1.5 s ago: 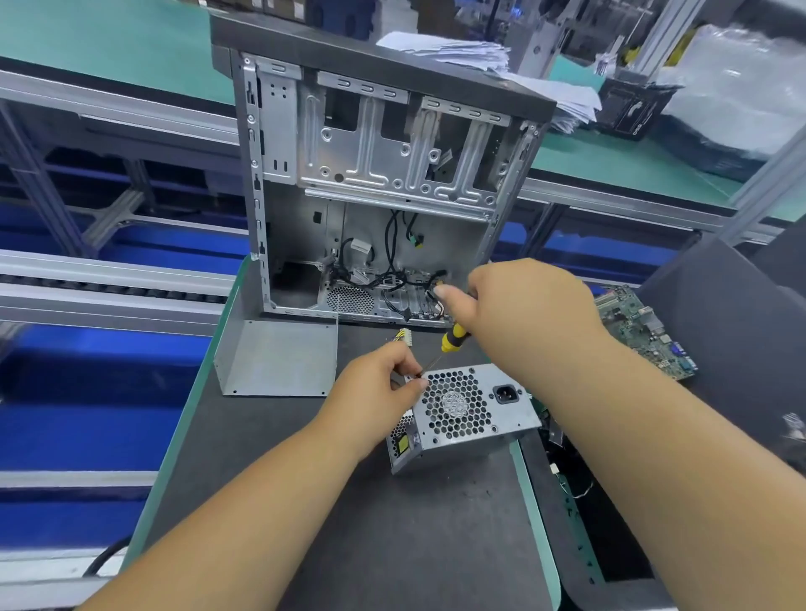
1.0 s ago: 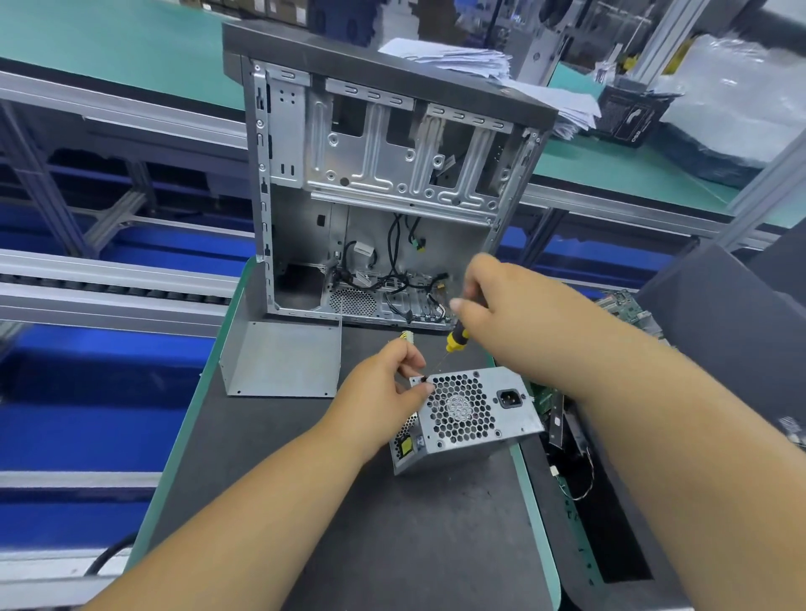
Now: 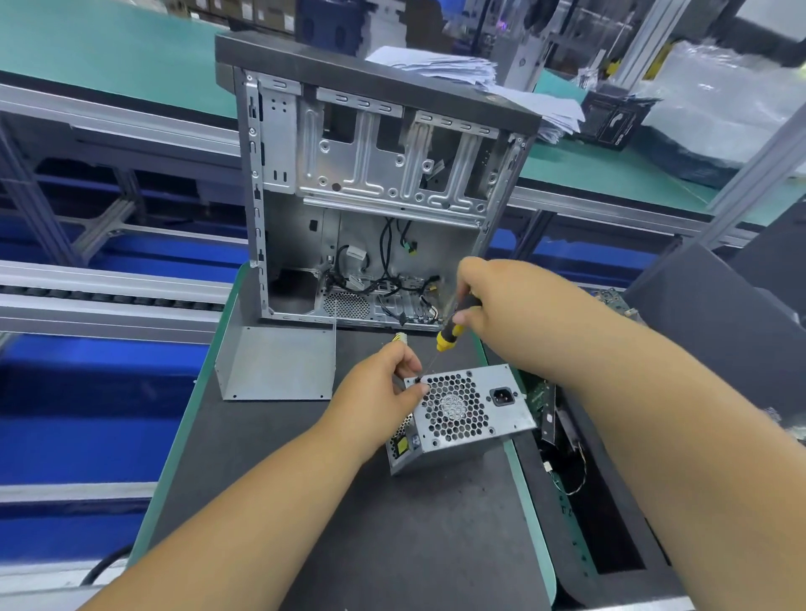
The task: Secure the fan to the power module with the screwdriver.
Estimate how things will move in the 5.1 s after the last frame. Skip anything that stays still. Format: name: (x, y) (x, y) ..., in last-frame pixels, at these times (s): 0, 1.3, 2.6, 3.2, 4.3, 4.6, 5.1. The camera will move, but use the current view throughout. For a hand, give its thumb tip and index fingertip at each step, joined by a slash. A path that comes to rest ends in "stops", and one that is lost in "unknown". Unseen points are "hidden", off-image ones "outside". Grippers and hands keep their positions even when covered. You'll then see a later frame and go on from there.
yellow and black screwdriver: (450, 333) (433, 341) (442, 334) (438, 307) (378, 362) (379, 363) (388, 346)
power supply module with fan: (460, 417) (456, 416) (463, 414) (458, 414) (442, 419) stops
left hand: (426, 384)/(418, 374) (421, 379)/(413, 373) (422, 379)/(412, 374) (409, 374)/(400, 362) (280, 368)/(287, 358) (287, 374)/(295, 363) (308, 385)/(316, 373)
right hand: (451, 309)/(470, 302) (411, 296)/(464, 313) (437, 303)/(452, 305) (448, 285)/(449, 293) (379, 346)/(383, 351) (381, 346)/(384, 352) (390, 328)/(393, 337)

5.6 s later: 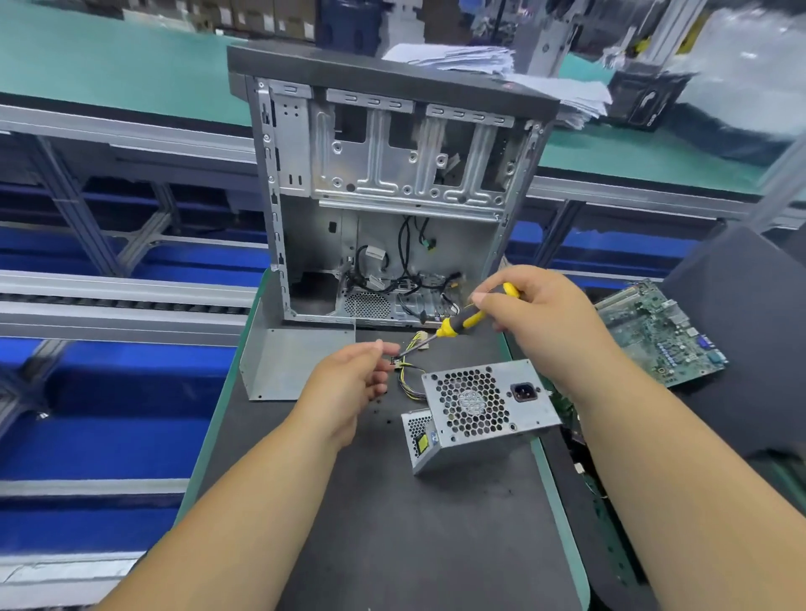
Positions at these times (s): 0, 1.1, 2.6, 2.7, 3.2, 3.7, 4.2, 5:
yellow and black screwdriver: (462, 320) (789, 405) (603, 402) (602, 402) (585, 396) (563, 380) (563, 378) (571, 368)
small black screw: (395, 357) (584, 397) (553, 440) (553, 440) (537, 431) (531, 424) stops
left hand: (379, 348)/(400, 352) (574, 393)/(581, 391) (514, 442)/(516, 407) (520, 439)/(521, 409) (522, 429)/(522, 422) (518, 424)/(517, 421) stops
right hand: (475, 290)/(473, 302) outside (609, 383)/(623, 387) (609, 383)/(623, 387) (585, 388)/(588, 380) (555, 334)/(587, 346) (555, 325)/(592, 336) (570, 334)/(603, 333)

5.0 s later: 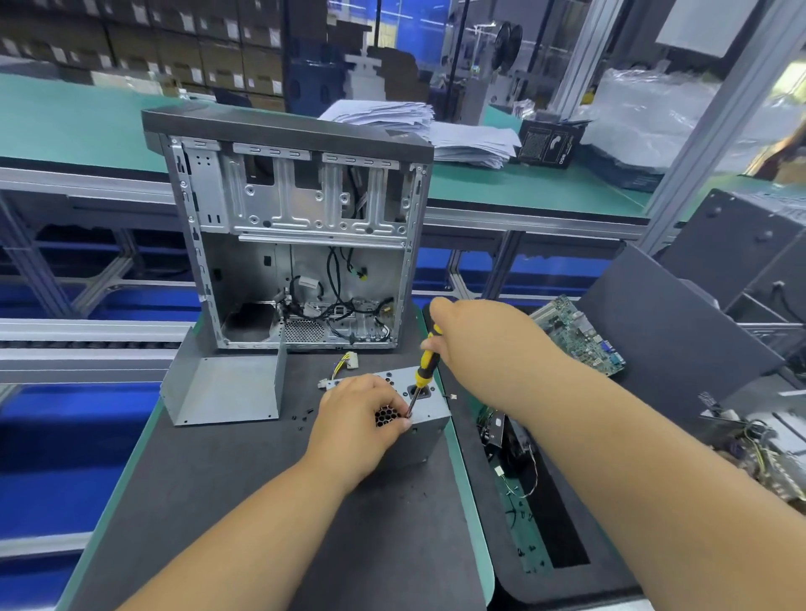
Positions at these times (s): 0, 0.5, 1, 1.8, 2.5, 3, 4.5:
yellow and black screwdriver: (428, 363) (420, 369) (430, 380) (426, 381) (427, 356) (426, 381) (418, 366)
power supply module with fan: (405, 413) (405, 414) (405, 416) (400, 427) (399, 431) (398, 428) (390, 420)
left hand: (411, 419)/(408, 417) (408, 418)/(405, 417) (421, 413)/(417, 411) (433, 398)/(428, 372) (442, 400)/(434, 381) (443, 399)/(440, 383) (359, 387)/(362, 338)
right hand: (428, 334)/(450, 331) (436, 356)/(421, 339) (426, 318)/(465, 349) (438, 326)/(455, 345) (412, 342)/(447, 352) (412, 365)/(439, 352) (416, 346)/(429, 346)

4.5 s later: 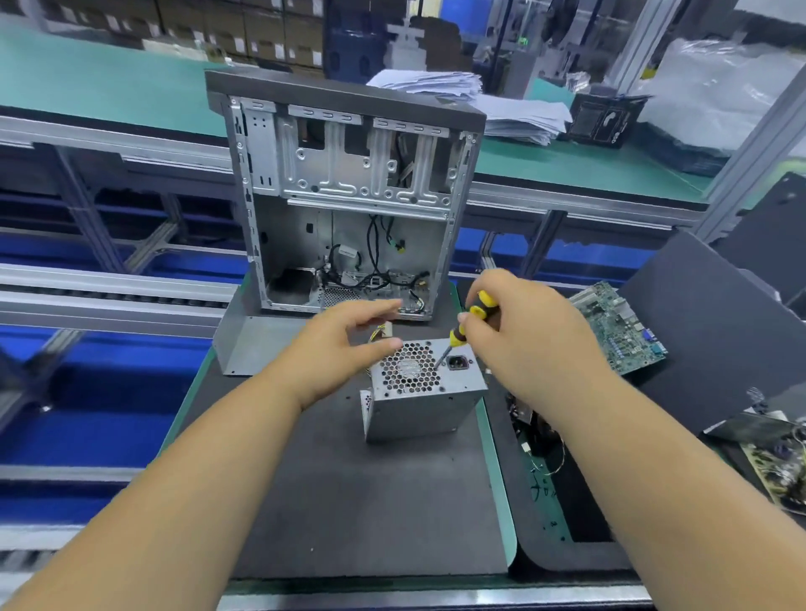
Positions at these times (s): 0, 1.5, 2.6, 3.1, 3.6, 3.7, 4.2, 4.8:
yellow and black screwdriver: (463, 329) (404, 279) (569, 323) (507, 315) (438, 337) (427, 343) (416, 350) (392, 344)
small black screw: hidden hidden (456, 336) (415, 326) (391, 378) (388, 385) (389, 388) (383, 382)
left hand: (402, 346)/(407, 301) (316, 317)/(329, 313) (447, 328)/(461, 333) (404, 326)/(414, 320) (365, 386)/(377, 356) (375, 404)/(384, 371) (393, 394)/(391, 390) (385, 389)/(381, 387)
right hand: (463, 309)/(477, 310) (428, 264)/(418, 262) (610, 312)/(591, 307) (530, 303)/(531, 312) (444, 318)/(456, 325) (432, 325)/(446, 330) (415, 336)/(427, 334) (373, 318)/(392, 305)

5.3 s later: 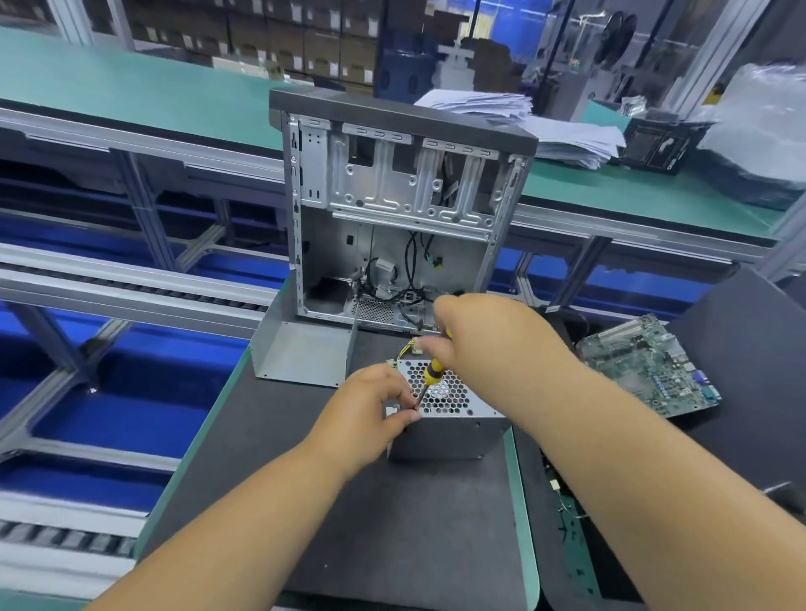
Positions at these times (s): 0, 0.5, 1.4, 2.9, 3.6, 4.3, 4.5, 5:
yellow and black screwdriver: (435, 370) (429, 369) (428, 377) (429, 377) (424, 375) (455, 393) (526, 358) (546, 377)
power supply module with fan: (446, 411) (446, 408) (444, 412) (444, 411) (442, 413) (442, 411) (449, 408) (460, 435)
left hand: (418, 413)/(413, 410) (418, 414)/(414, 411) (415, 411)/(414, 407) (412, 409)/(413, 403) (410, 422)/(414, 404) (396, 382)/(394, 364) (408, 382)/(406, 379) (420, 424)/(435, 385)
right hand: (415, 333)/(452, 338) (419, 336)/(461, 336) (412, 311)/(468, 340) (430, 339)/(452, 334) (435, 337)/(440, 322) (455, 360)/(467, 363) (557, 340)/(546, 344) (547, 400)/(529, 379)

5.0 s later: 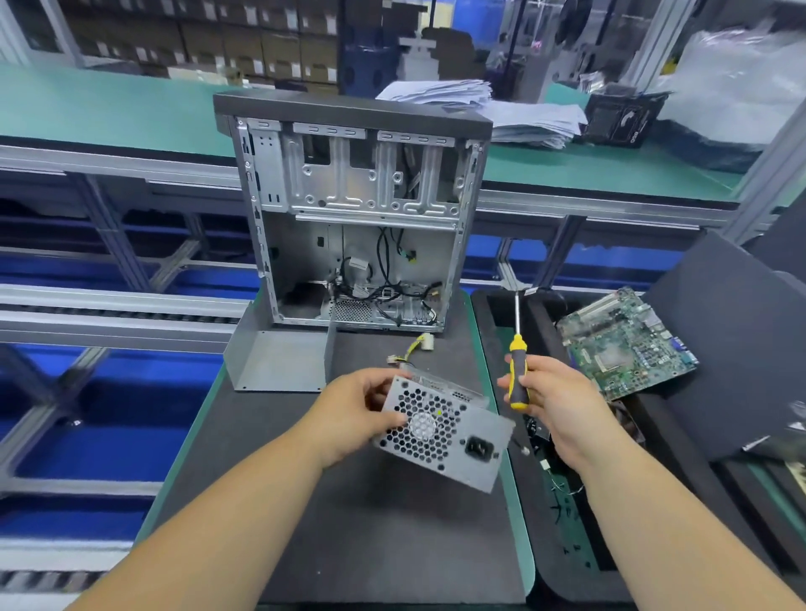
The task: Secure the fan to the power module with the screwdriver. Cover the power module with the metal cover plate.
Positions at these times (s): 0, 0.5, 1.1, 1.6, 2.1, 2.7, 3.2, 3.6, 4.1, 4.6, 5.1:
yellow and black screwdriver: (518, 362) (496, 374) (396, 373) (350, 430) (343, 412) (294, 435) (288, 437) stops
power supply module with fan: (443, 428) (425, 458) (411, 473) (411, 473) (411, 473) (411, 473) (419, 468) (427, 462) (444, 450) (448, 443) (447, 443)
bent metal cover plate: (281, 354) (281, 354) (281, 354) (281, 354) (281, 354) (281, 354) (281, 354) (281, 354) (281, 354) (281, 354) (253, 348)
left hand: (401, 422)/(413, 381) (369, 484)/(388, 441) (374, 419)/(366, 393) (337, 435)/(331, 422) (345, 424)/(332, 414) (305, 438)/(290, 421) (409, 406)/(402, 396) (399, 395)/(377, 407) (402, 411)/(383, 434) (264, 358)/(262, 349) (310, 349)/(309, 354)
right hand: (525, 383)/(506, 364) (498, 398)/(489, 378) (387, 395)/(395, 387) (335, 424)/(317, 410) (441, 383)/(428, 375) (472, 403)/(474, 414) (486, 457)/(482, 464) (495, 438)/(510, 455) (493, 430)/(509, 436) (490, 402)/(504, 417) (496, 408)/(499, 421)

